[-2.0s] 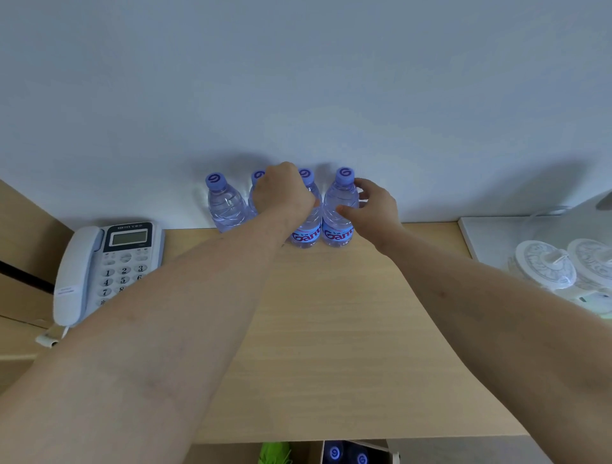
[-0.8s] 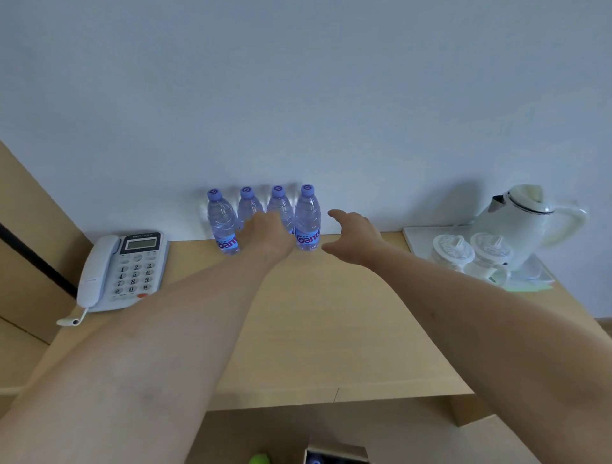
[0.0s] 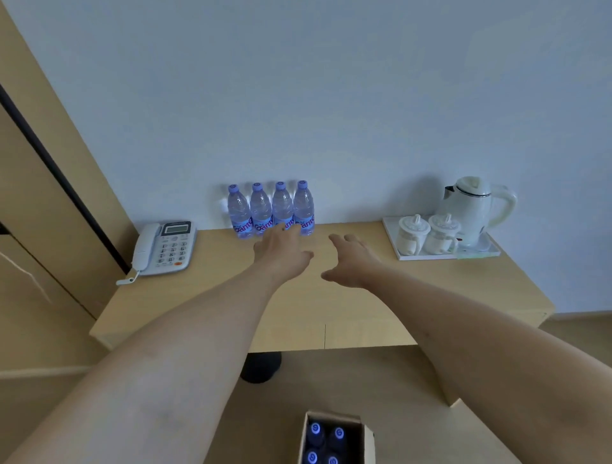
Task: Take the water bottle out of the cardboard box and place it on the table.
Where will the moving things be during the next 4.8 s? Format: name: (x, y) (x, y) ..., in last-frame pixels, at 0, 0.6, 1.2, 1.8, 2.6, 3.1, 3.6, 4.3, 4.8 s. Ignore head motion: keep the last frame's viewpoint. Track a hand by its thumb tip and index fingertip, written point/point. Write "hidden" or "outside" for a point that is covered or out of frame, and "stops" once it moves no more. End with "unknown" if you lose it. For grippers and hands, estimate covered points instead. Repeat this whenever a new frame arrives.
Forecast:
left hand: (312, 249)/(298, 230) (322, 338)/(313, 303) (335, 426)/(321, 396) outside outside outside outside outside outside
right hand: (325, 274)/(332, 239) (331, 362)/(351, 317) (346, 449)/(359, 411) outside outside outside outside outside outside

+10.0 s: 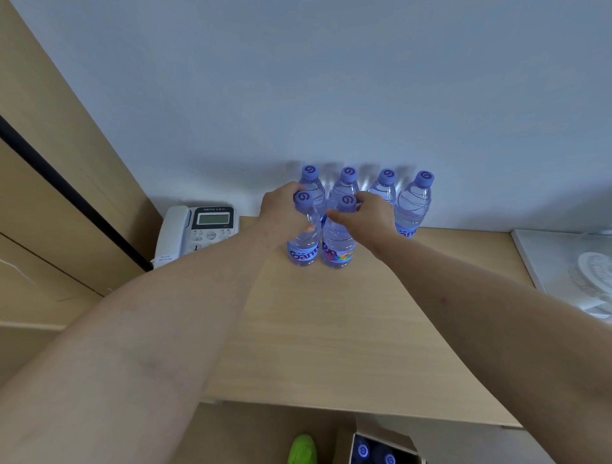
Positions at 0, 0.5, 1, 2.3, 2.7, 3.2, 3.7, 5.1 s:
left hand: (311, 224)/(306, 201) (310, 222)/(309, 207) (310, 228)/(308, 201) (314, 227)/(309, 201) (318, 227)/(310, 202) (319, 223)/(298, 190) (426, 359)/(399, 310) outside
right hand: (329, 210)/(348, 212) (331, 213)/(353, 220) (332, 217)/(351, 213) (336, 222)/(343, 200) (338, 222)/(345, 199) (353, 236)/(368, 204) (492, 395)/(502, 327) outside

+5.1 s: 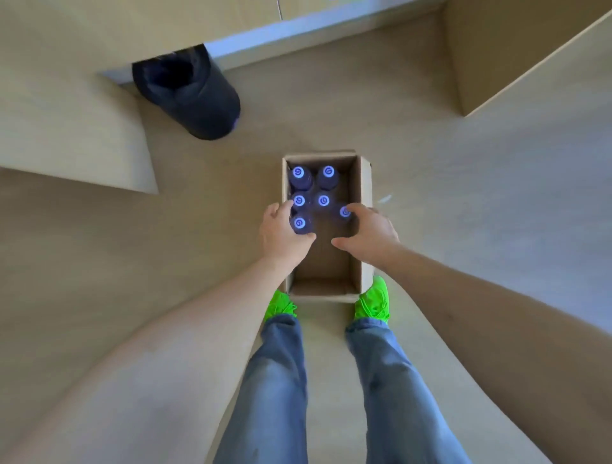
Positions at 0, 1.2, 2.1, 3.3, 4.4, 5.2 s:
clear water bottle with purple cap: (301, 224) (316, 228) (310, 226) hidden hidden hidden
clear water bottle with purple cap: (343, 213) (331, 215) (329, 222) hidden hidden hidden
left hand: (314, 234)/(292, 202) (318, 237)/(310, 219) (323, 237)/(312, 224) unknown
right hand: (332, 241)/(347, 207) (337, 231)/(332, 213) (321, 229)/(333, 213) unknown

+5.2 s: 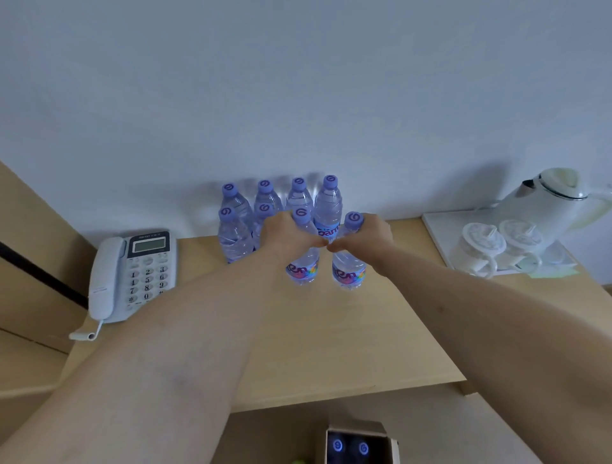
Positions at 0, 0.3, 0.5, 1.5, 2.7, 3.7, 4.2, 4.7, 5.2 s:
clear water bottle with purple cap: (302, 252) (304, 254) (305, 253) (307, 251) (301, 235) (300, 235) (301, 235) (326, 264) (326, 264)
clear water bottle with purple cap: (349, 255) (348, 256) (345, 256) (341, 248) (329, 235) (331, 231) (330, 233) (350, 244) (350, 244)
left hand: (332, 240)/(303, 234) (335, 244)/(307, 239) (334, 242)/(308, 238) (309, 234)/(311, 223) (315, 195)/(295, 203) (307, 213)/(293, 210) (305, 212)/(291, 212) (321, 235)/(306, 214) (395, 383)/(364, 345)
right hand: (326, 247)/(349, 237) (327, 251)/(346, 242) (328, 253)/(343, 245) (330, 241)/(342, 225) (320, 229)/(333, 218) (327, 223)/(334, 210) (327, 224)/(334, 212) (349, 256)/(361, 221) (429, 388)/(433, 316)

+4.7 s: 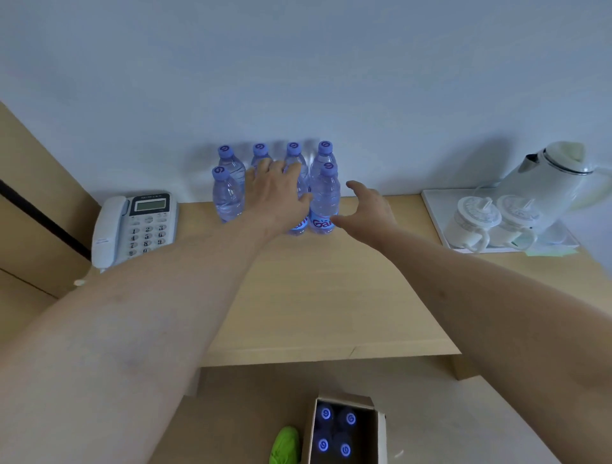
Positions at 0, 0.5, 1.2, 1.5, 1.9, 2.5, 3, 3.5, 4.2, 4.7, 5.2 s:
clear water bottle with purple cap: (322, 446) (322, 446) (322, 446) (322, 446) (322, 446) (323, 442) (337, 450) (357, 441) (415, 394) (276, 242) (206, 214)
clear water bottle with purple cap: (344, 450) (344, 450) (344, 450) (344, 450) (344, 450) (343, 446) (352, 452) (380, 451) (480, 384) (379, 266) (262, 216)
left hand: (308, 193)/(295, 173) (358, 321)/(332, 286) (354, 445)/(343, 412) (338, 463)/(333, 437) outside/(329, 447) (323, 448)/(329, 433) (338, 456)/(334, 444) (366, 446)/(351, 412) (452, 371)/(414, 365) (321, 205)/(269, 181) (231, 193)/(200, 187)
right hand: (334, 216)/(349, 183) (392, 330)/(404, 266) (369, 461)/(381, 416) outside/(364, 441) outside/(360, 449) (333, 452)/(347, 434) (344, 458)/(358, 444) (375, 457)/(388, 451) (464, 398)/(481, 345) (357, 253)/(394, 216) (238, 207)/(271, 186)

